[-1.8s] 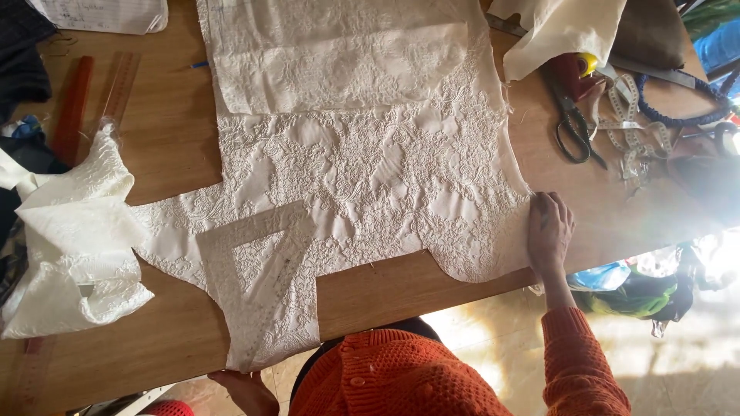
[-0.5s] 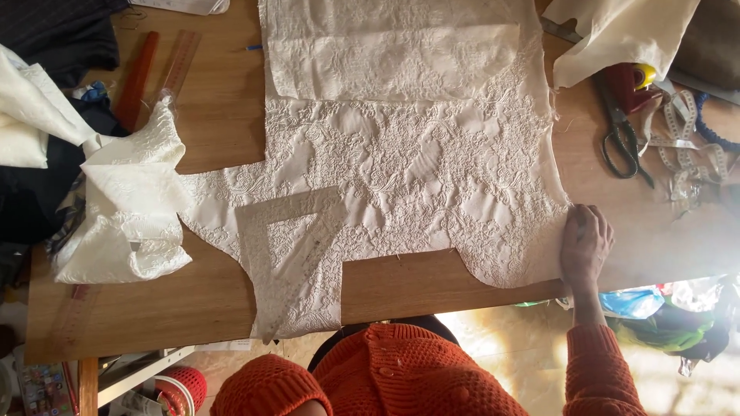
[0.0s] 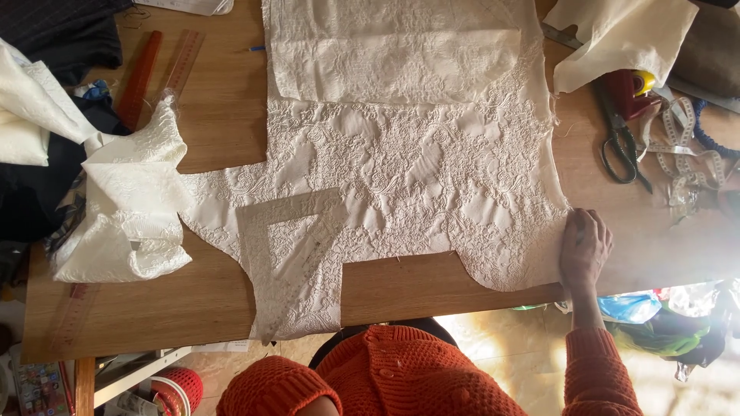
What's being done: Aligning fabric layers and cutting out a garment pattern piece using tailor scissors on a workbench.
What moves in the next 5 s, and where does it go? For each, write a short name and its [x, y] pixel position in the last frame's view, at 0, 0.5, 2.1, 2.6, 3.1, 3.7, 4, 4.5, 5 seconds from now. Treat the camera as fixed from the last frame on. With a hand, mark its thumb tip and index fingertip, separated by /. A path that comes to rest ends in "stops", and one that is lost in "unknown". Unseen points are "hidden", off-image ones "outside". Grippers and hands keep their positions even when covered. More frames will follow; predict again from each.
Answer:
white fabric offcut: [127, 208] [127, 208] [125, 217] [95, 271] [264, 289] [349, 226] [374, 186] [379, 184] [365, 131]

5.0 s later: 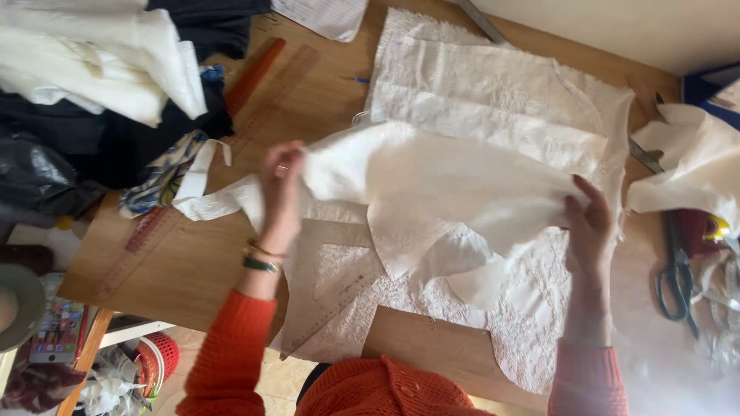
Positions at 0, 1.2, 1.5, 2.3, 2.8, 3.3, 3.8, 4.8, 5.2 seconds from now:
large white embossed fabric: [509, 295] [509, 295] [509, 295] [465, 235] [475, 243] [486, 261] [503, 257] [414, 264] [372, 253]
white sleeve pattern piece: [491, 98] [491, 98] [491, 98] [491, 98] [491, 98] [487, 138] [497, 131] [528, 275] [485, 276]
white fabric offcut: [439, 191] [251, 207] stops
clear triangular set square: [330, 272] [330, 272] [330, 272] [330, 272] [330, 272] [356, 264] [373, 245] [406, 159] [406, 159]
folded cream cloth: [104, 60] [104, 60] [31, 17] [197, 76] stops
left hand: [305, 156]/[304, 145] [255, 128]/[207, 92] [176, 15]/outside [342, 308]/[317, 267] [299, 319]/[277, 309] [345, 334]/[330, 328] [392, 303]/[362, 268] [402, 212]/[388, 183] [400, 311]/[371, 271]
right hand: [567, 200]/[577, 180] [498, 274]/[511, 249] [498, 276]/[506, 254] [573, 314]/[600, 302] [510, 338]/[499, 322] [562, 226]/[566, 200] [581, 216]/[589, 197] [492, 282]/[486, 271] [470, 146]/[471, 130]

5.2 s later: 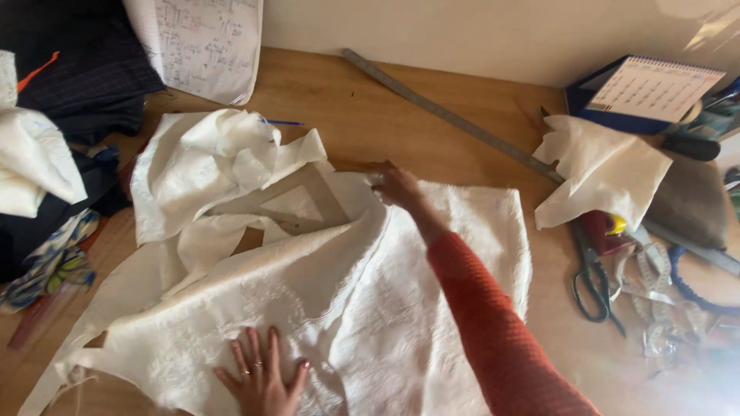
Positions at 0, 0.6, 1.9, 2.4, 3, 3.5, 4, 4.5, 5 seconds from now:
large white embossed fabric: [266, 306] [357, 189] [362, 175] [380, 176] [358, 171] stops
white sleeve pattern piece: [410, 306] [385, 303] [374, 284] [390, 287] [371, 289] [371, 287] [373, 280] [371, 274] [372, 285]
left hand: [307, 362]/[269, 324] [311, 200]/[303, 166] [297, 203]/[287, 182] [344, 174]/[333, 147] [222, 286]/[208, 273] [250, 374]/[241, 377] [278, 335]/[270, 338] [273, 335]/[261, 330] [280, 352]/[258, 340]
right hand: [374, 181]/[374, 165] [493, 199]/[498, 198] [468, 152]/[484, 139] [481, 202]/[480, 184] [515, 280]/[517, 265] [506, 309]/[510, 296] [504, 311]/[513, 296] [505, 310]/[513, 295] [503, 316]/[513, 300]

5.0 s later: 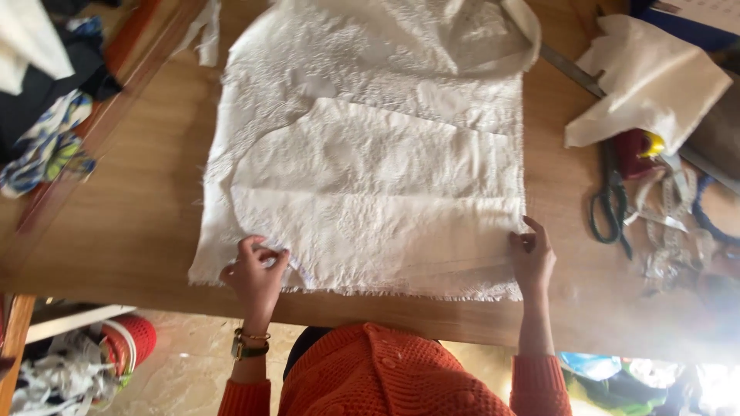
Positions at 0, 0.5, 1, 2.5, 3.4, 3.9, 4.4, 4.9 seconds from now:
left hand: [287, 254]/[265, 242] [294, 251]/[267, 240] [296, 251]/[269, 236] [290, 254]/[263, 234] [291, 250]/[264, 235] [289, 247]/[266, 229] [291, 254]/[270, 235] [365, 218]/[355, 186]
right hand: [512, 235]/[525, 220] [521, 234]/[530, 219] [522, 231]/[531, 219] [521, 232]/[528, 221] [524, 229]/[531, 219] [523, 229]/[530, 219] [524, 230]/[530, 220] [464, 194]/[476, 169]

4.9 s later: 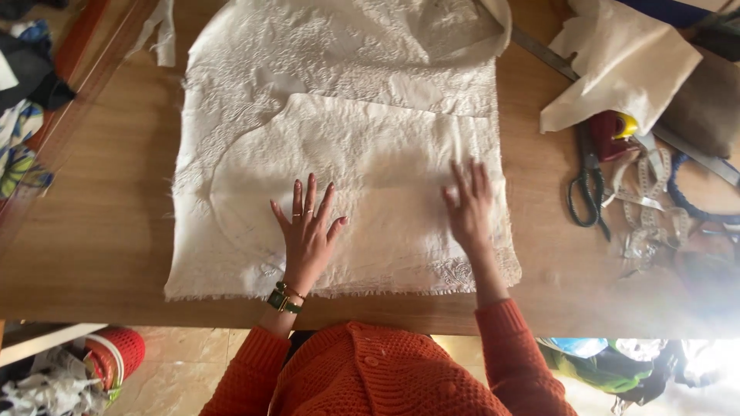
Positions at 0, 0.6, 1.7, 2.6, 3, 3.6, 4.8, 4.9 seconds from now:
black tailor scissors: [587, 179] [587, 179] [587, 179] [587, 179] [591, 181] [583, 184] [546, 351] [545, 354]
left hand: [344, 217]/[331, 185] [358, 213]/[346, 178] [267, 190]/[231, 169] [371, 140]/[357, 106] [370, 150]/[355, 116] [393, 283]/[376, 251] [482, 310]/[506, 285] [485, 315]/[509, 291]
right hand: [443, 186]/[453, 161] [444, 192]/[462, 170] [457, 201]/[481, 181] [548, 185]/[570, 168] [577, 192]/[609, 189] [578, 204]/[598, 190] [581, 380]/[529, 350] [580, 380]/[531, 347]

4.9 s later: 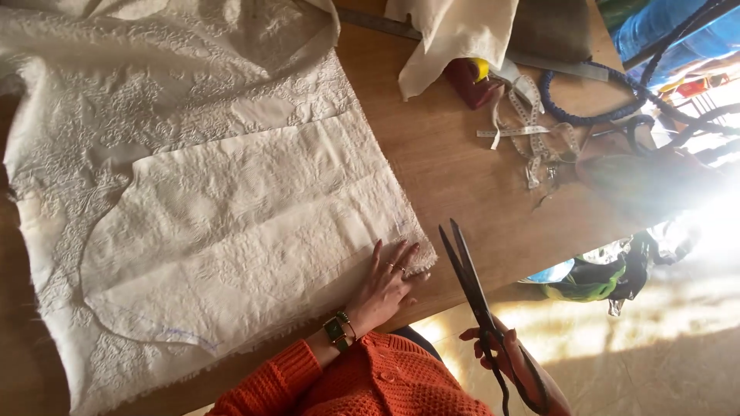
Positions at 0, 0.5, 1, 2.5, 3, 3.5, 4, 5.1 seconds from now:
white sleeve pattern piece: [243, 231] [243, 231] [254, 222] [254, 220] [257, 219] [256, 219] [257, 222] [261, 217]
black tailor scissors: [483, 314] [484, 348] [474, 352] [447, 301] [437, 283] [438, 287] [435, 258] [428, 239]
left hand: [417, 300]/[430, 269] [399, 274]/[418, 257] [407, 266]/[413, 257] stops
right hand: [514, 331]/[473, 310] [512, 360]/[477, 346] [485, 373]/[462, 341] [452, 312]/[439, 286] [433, 296]/[434, 269] [431, 295]/[433, 271] [430, 265]/[427, 243] [427, 246]/[420, 228]

